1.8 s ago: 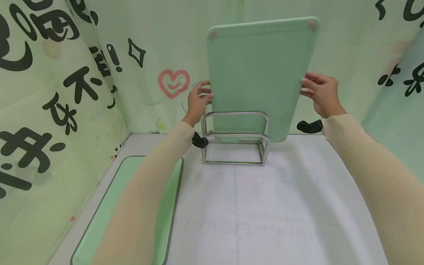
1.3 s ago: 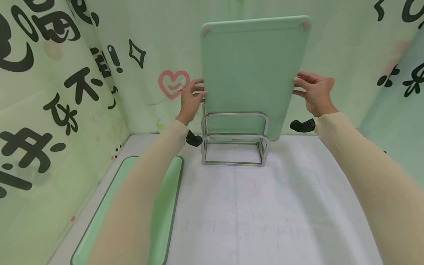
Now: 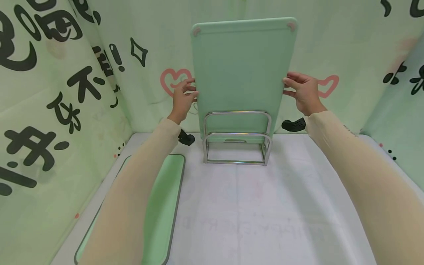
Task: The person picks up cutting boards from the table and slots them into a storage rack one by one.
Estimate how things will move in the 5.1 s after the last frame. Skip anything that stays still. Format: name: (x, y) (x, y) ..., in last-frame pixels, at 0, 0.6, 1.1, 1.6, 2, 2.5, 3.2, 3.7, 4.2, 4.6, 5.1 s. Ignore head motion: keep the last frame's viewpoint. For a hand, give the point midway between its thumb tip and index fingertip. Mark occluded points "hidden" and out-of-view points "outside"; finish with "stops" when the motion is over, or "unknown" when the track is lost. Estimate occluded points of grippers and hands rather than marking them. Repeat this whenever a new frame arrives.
left hand: (204, 86) (203, 87) (204, 87) (204, 87) (205, 88) (204, 86) (200, 93) (209, 108) (208, 122) (206, 135) (191, 141)
right hand: (287, 77) (284, 77) (283, 78) (282, 77) (282, 78) (284, 77) (293, 88) (281, 106) (276, 119) (264, 133) (239, 146)

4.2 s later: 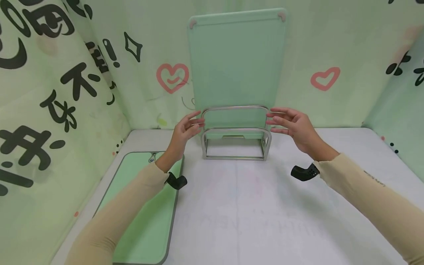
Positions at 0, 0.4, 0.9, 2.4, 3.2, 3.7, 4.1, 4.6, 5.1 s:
left hand: (205, 119) (204, 132) (188, 138) (118, 166) (116, 173) (120, 174) stops
right hand: (275, 114) (262, 129) (237, 142) (201, 166) (188, 172) stops

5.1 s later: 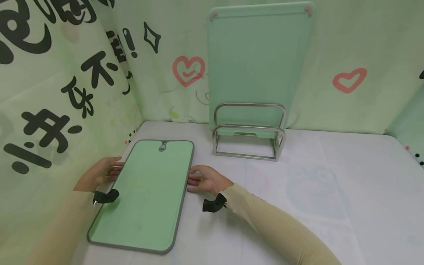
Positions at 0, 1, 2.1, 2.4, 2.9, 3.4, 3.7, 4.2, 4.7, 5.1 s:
green cutting board with gray rim: (148, 191) (151, 187) (148, 172) (151, 158) (154, 143) (154, 135) (152, 131) (152, 125) (153, 116) (154, 111)
left hand: (133, 161) (132, 160) (124, 147) (121, 138) unknown
right hand: (196, 168) (194, 170) (197, 153) (198, 140) (202, 127) (203, 119) (202, 116) (203, 110) (204, 104) (206, 100)

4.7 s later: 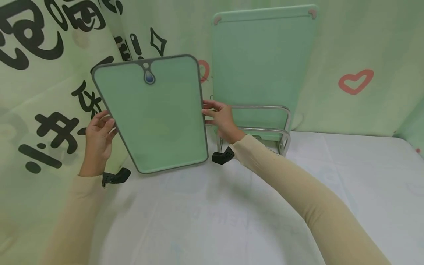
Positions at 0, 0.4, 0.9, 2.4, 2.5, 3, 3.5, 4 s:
green cutting board with gray rim: (158, 119) (160, 113) (162, 110) (177, 101) (180, 100) (191, 97) (200, 96) (210, 94)
left hand: (121, 115) (123, 112) (126, 109) (141, 99) (144, 99) (154, 96) (163, 94) (173, 91)
right hand: (208, 106) (211, 103) (213, 99) (228, 92) (230, 92) (241, 90) (249, 90) (259, 89)

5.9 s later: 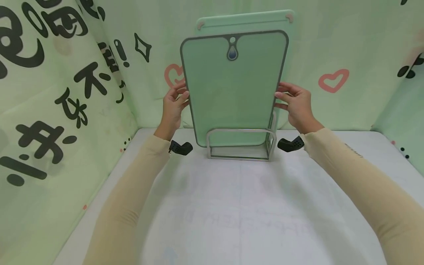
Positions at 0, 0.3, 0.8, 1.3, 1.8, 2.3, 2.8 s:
green cutting board with gray rim: (233, 92) (236, 91) (244, 91) (243, 90) (244, 94) (243, 93) hidden
left hand: (194, 88) (198, 88) (205, 88) (205, 85) stops
right hand: (279, 88) (283, 88) (291, 87) stops

